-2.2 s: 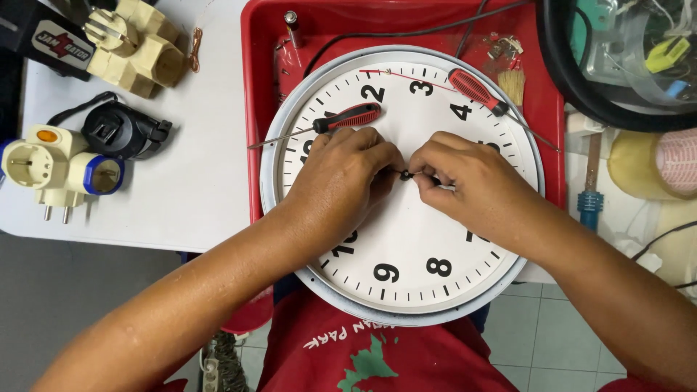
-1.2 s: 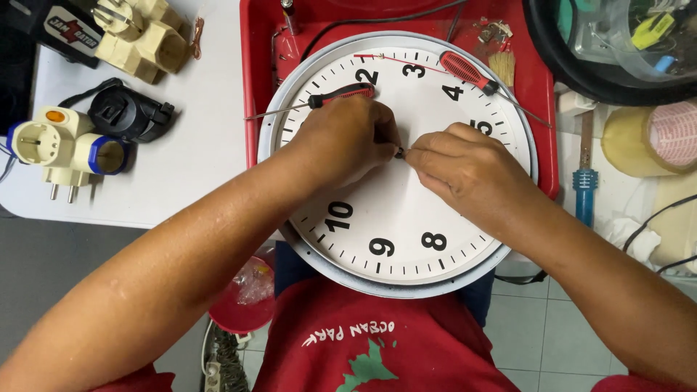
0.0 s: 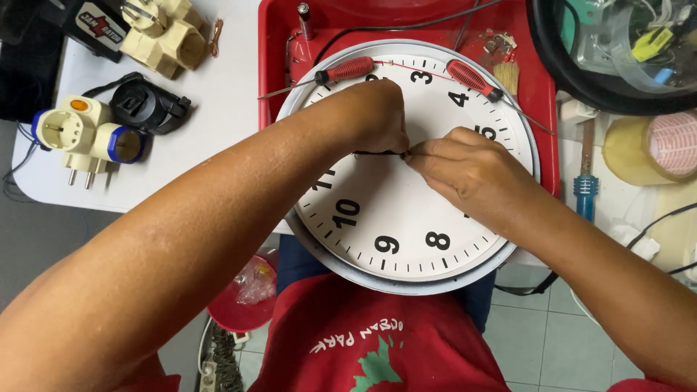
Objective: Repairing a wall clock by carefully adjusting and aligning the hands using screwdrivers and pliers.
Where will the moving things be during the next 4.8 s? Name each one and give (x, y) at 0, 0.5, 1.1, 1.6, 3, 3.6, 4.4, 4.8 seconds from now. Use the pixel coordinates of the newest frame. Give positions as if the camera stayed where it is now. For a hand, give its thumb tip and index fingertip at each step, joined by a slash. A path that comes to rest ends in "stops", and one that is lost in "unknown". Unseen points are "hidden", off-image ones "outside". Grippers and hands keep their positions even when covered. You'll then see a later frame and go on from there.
long black minute hand: (377, 154) (375, 154) (374, 152) (375, 152) (396, 151) (390, 153) stops
left hand: (398, 143)/(389, 137) (400, 145)/(384, 127) (399, 146)/(383, 127) (398, 143)/(383, 129) (384, 147)/(392, 141) (377, 157)/(381, 148) (373, 155)/(384, 144) (374, 147)/(383, 144)
right hand: (416, 162)/(405, 165) (413, 162)/(407, 166) (415, 164)/(408, 167) (413, 164)/(407, 165) (430, 149)/(426, 143) (428, 154)/(422, 143) (419, 149)/(415, 146) (426, 144)/(421, 142)

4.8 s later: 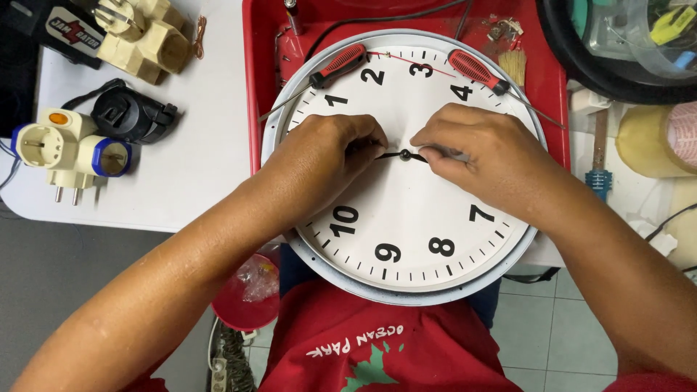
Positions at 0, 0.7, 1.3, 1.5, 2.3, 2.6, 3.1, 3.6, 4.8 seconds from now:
long black minute hand: (384, 156) (386, 157) (375, 156) (364, 154) (384, 152) (395, 148) (383, 126) (356, 118) hidden
left hand: (370, 153)/(380, 149) (374, 149)/(377, 143) (341, 160)/(341, 142) (334, 150)/(319, 135) (374, 149)/(382, 140) (364, 144)/(376, 146) (354, 125)/(364, 123) (329, 128)/(336, 125) (374, 149)/(383, 148)
right hand: (425, 148)/(420, 146) (420, 153)/(417, 152) (414, 148)/(414, 152) (435, 148)/(426, 160) (445, 162)/(429, 151) (435, 163)/(414, 151) (425, 160)/(417, 150) (425, 159)/(417, 151) (426, 164)/(419, 163)

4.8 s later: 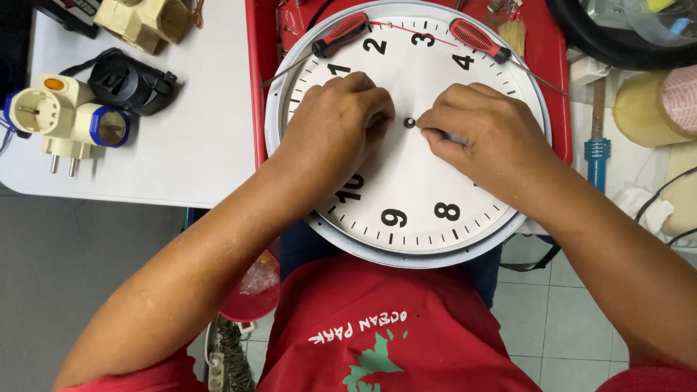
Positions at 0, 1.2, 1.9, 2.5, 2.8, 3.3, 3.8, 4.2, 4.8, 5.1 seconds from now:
long black minute hand: hidden hidden hidden hidden hidden (365, 94) (346, 99) stops
short black hour hand: (433, 130) (418, 125) (431, 126) stops
left hand: (376, 118)/(386, 117) (392, 117)/(371, 129) (391, 118)/(380, 128) (390, 117)/(381, 130) (387, 117)/(374, 129) (346, 85)/(347, 76) (288, 114)/(283, 98) (355, 126)/(351, 113) (301, 108)/(307, 111) (302, 109)/(308, 111)
right hand: (428, 133)/(422, 131) (432, 135)/(418, 132) (454, 162)/(411, 135) (450, 159)/(422, 157) (448, 162)/(403, 134) (477, 123)/(449, 110) (481, 136)/(448, 129) (448, 136)/(433, 123) (464, 131)/(442, 126) (464, 132)/(440, 125)

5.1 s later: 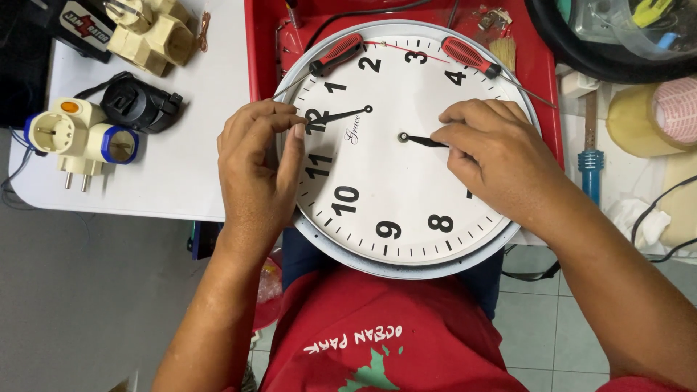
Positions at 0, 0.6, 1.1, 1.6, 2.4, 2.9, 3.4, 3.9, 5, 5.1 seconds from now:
long black minute hand: (337, 117) (337, 117) (342, 117) (355, 113) (311, 77) (308, 81) (320, 105) (318, 106) (330, 113) (331, 106)
left hand: (297, 128)/(303, 130) (314, 127)/(309, 117) (333, 131)/(328, 116) (347, 114)/(346, 116) (292, 91)/(291, 95) (289, 96)/(294, 92) (297, 99)/(295, 102) (292, 95)/(288, 103) (318, 118)/(315, 112) (323, 118)/(321, 109)
right hand: (456, 145)/(433, 139) (459, 147)/(439, 139) (462, 146)/(440, 138) (462, 147)/(440, 139) (467, 155)/(460, 139) (467, 146)/(458, 129) (465, 150)/(457, 131) (464, 154)/(459, 133) (525, 136)/(505, 136) (525, 135)/(506, 137)

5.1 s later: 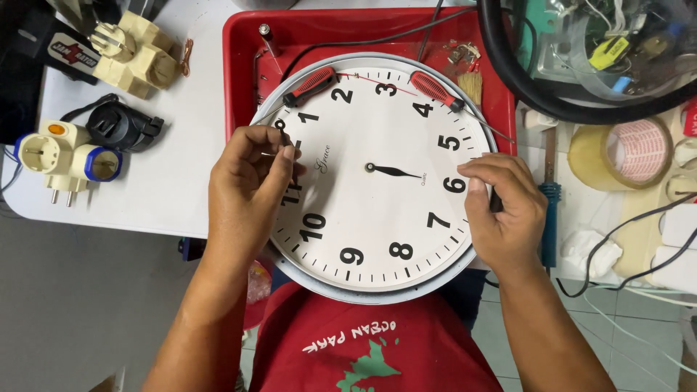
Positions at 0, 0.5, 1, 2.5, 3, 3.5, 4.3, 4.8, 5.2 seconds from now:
long black minute hand: (288, 150) (311, 153) (351, 157) (354, 163) (356, 163) (357, 159) (366, 166) (365, 164) (358, 161)
short black hour hand: (394, 171) (394, 171) (394, 171) (390, 171) (379, 170) stops
left hand: (289, 152)/(287, 143) (306, 155)/(311, 160) (340, 161)/(349, 156) (344, 154)/(344, 159) (347, 153)/(341, 157) (349, 151)/(347, 148) (361, 164)/(373, 160) stops
right hand: (476, 174)/(460, 174) (478, 176)/(461, 176) (473, 173)/(458, 172) (389, 170)/(374, 163) (391, 163)/(375, 164) (392, 164)/(374, 166) (388, 179)/(373, 170) (386, 174)/(375, 167) (383, 175)/(374, 167)

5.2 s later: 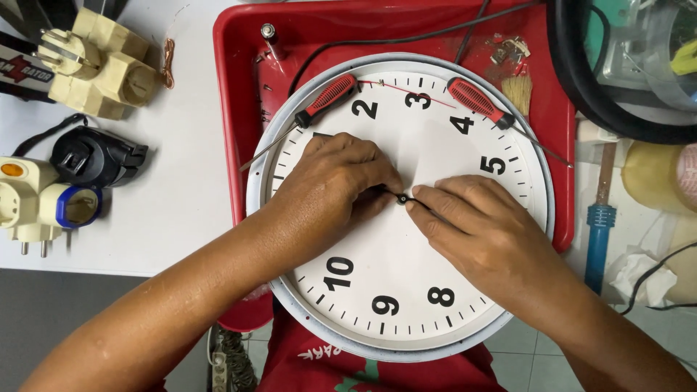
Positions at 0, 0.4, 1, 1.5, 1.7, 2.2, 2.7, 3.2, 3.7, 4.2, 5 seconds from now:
long black minute hand: (386, 192) (382, 191) (356, 181) (362, 178) (370, 179) (371, 210) (369, 210) (374, 209) (373, 206) (373, 207) (357, 216)
left hand: (389, 199)/(400, 188) (391, 200)/(401, 191) (262, 275)/(263, 276) (356, 359)/(381, 340) (371, 366)/(393, 332) (376, 357)/(399, 328) (378, 360)/(400, 333) (380, 361)/(400, 332) (380, 362)/(401, 338) (381, 362)/(399, 342) (381, 350)/(397, 325)
right hand: (423, 218)/(411, 209) (422, 214)/(414, 207) (429, 202)/(416, 214) (410, 210)/(418, 219) (426, 205)/(422, 202) (429, 199)/(405, 194) (424, 204)/(424, 207) (426, 201)/(430, 203) (424, 200)/(431, 204) (423, 201)/(424, 204) (410, 228)/(381, 230)

